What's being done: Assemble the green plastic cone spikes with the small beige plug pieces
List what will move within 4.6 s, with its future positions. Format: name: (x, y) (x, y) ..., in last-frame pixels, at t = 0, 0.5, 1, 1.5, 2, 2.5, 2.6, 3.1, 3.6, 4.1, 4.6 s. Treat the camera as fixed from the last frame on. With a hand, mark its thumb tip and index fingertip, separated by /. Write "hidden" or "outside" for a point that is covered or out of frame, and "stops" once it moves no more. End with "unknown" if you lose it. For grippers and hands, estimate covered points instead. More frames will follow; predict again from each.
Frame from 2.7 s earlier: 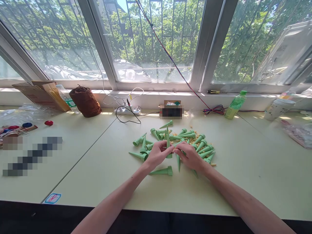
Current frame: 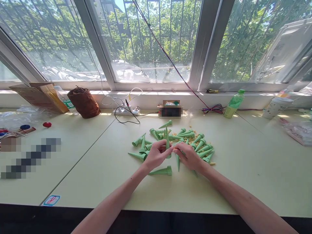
green plastic cone spike: (168, 146) (168, 146) (168, 144) (170, 143) (155, 134) (158, 134) (155, 131) (161, 119) (167, 128) (167, 131) (167, 133)
left hand: (175, 148)/(172, 151) (175, 148)/(172, 151) (174, 148)/(172, 149) (173, 150)/(174, 146) (161, 138)/(158, 136) (162, 138)/(160, 138) (161, 134)/(157, 134) (165, 123)/(162, 123) (169, 133)/(167, 132) (168, 136)/(167, 135) (166, 140)/(165, 140)
right hand: (175, 149)/(176, 156) (175, 148)/(180, 156) (177, 147)/(182, 155) (181, 142)/(185, 152) (175, 148)/(178, 154) (172, 150)/(182, 157) (172, 150)/(181, 157) (172, 151)/(181, 158) (172, 151)/(180, 159) (171, 151)/(179, 159) (177, 144)/(181, 152)

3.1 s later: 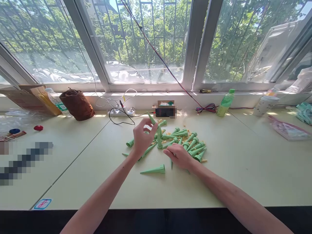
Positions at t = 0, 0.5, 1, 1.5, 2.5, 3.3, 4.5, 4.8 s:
green plastic cone spike: (152, 120) (159, 128) (159, 131) (158, 133) stops
green plastic cone spike: (155, 170) (155, 170) (155, 170) (155, 170) (168, 138) (165, 156) (170, 162) (170, 162)
left hand: (157, 124)/(155, 123) (162, 133)/(160, 132) (162, 136)/(160, 135) (159, 139)/(158, 140) (169, 143)/(167, 137) (167, 146)/(167, 150) (172, 154)/(171, 158) (173, 155)/(172, 157)
right hand: (165, 150)/(174, 157) (164, 150)/(173, 158) (164, 150)/(172, 158) (169, 143)/(174, 151) (175, 137)/(174, 140) (181, 132)/(180, 136) (185, 145)/(182, 146) (183, 147)/(181, 146)

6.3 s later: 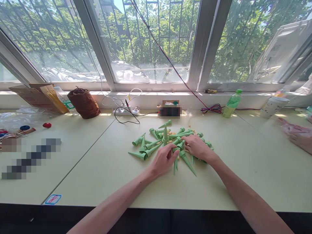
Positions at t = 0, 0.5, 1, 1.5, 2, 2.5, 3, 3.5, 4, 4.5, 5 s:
green plastic cone spike: (175, 159) (175, 157) (173, 154) (173, 154) (173, 154) (173, 153) (173, 153) (174, 154) (172, 148) (172, 147) (171, 155)
left hand: (178, 151)/(176, 151) (175, 148)/(173, 146) (169, 141)/(169, 146) (170, 142)/(169, 146) (170, 142)/(169, 147) (169, 142)/(168, 146) (169, 142)/(168, 146) (171, 144)/(169, 146) (175, 148)/(174, 148) (173, 146)/(171, 146) (171, 143)/(169, 146)
right hand: (187, 145)/(183, 145) (186, 139)/(182, 141) (179, 143)/(174, 141) (179, 145)/(174, 143) (179, 145)/(173, 143) (179, 144)/(173, 143) (177, 147)/(173, 144) (176, 146)/(175, 148) (179, 142)/(178, 144) (178, 144)/(176, 144) (176, 147)/(175, 147)

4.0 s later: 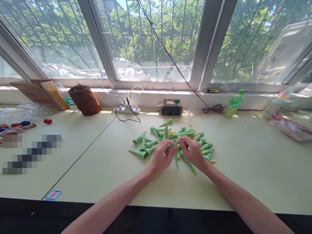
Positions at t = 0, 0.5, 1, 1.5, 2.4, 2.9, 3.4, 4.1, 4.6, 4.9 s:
green plastic cone spike: (173, 147) (173, 145) (172, 153) (172, 154) (172, 156) (173, 156) (174, 154) (172, 148) (175, 145) (177, 142)
left hand: (175, 147)/(175, 147) (174, 145)/(172, 145) (171, 142)/(170, 145) (173, 144)/(171, 144) (173, 144)/(172, 145) (175, 147)/(174, 145) (175, 148)/(175, 145) (168, 141)/(173, 158) (172, 142)/(176, 155) (174, 145)/(181, 147)
right hand: (179, 141)/(178, 143) (179, 143)/(177, 143) (177, 146)/(175, 146) (178, 145)/(185, 153) (177, 147)/(185, 155) (178, 144)/(187, 155) (180, 144)/(187, 154) (181, 145)/(185, 154) (182, 144)/(185, 152) (183, 143)/(189, 151)

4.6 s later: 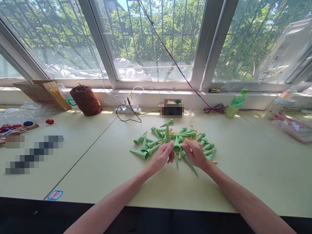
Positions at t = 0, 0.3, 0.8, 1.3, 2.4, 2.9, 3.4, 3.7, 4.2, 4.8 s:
green plastic cone spike: (176, 145) (178, 143) (178, 141) (179, 145) (178, 152) (177, 145) (177, 146) (178, 143) (178, 145) (176, 149)
left hand: (173, 143)/(177, 156) (176, 145)/(183, 147) (179, 150)/(183, 142) (177, 150)/(182, 142) (178, 146)/(175, 152) (179, 149)/(179, 145) (174, 141)/(177, 154) (177, 146)/(181, 148) (179, 148)/(180, 145) (175, 142)/(176, 156)

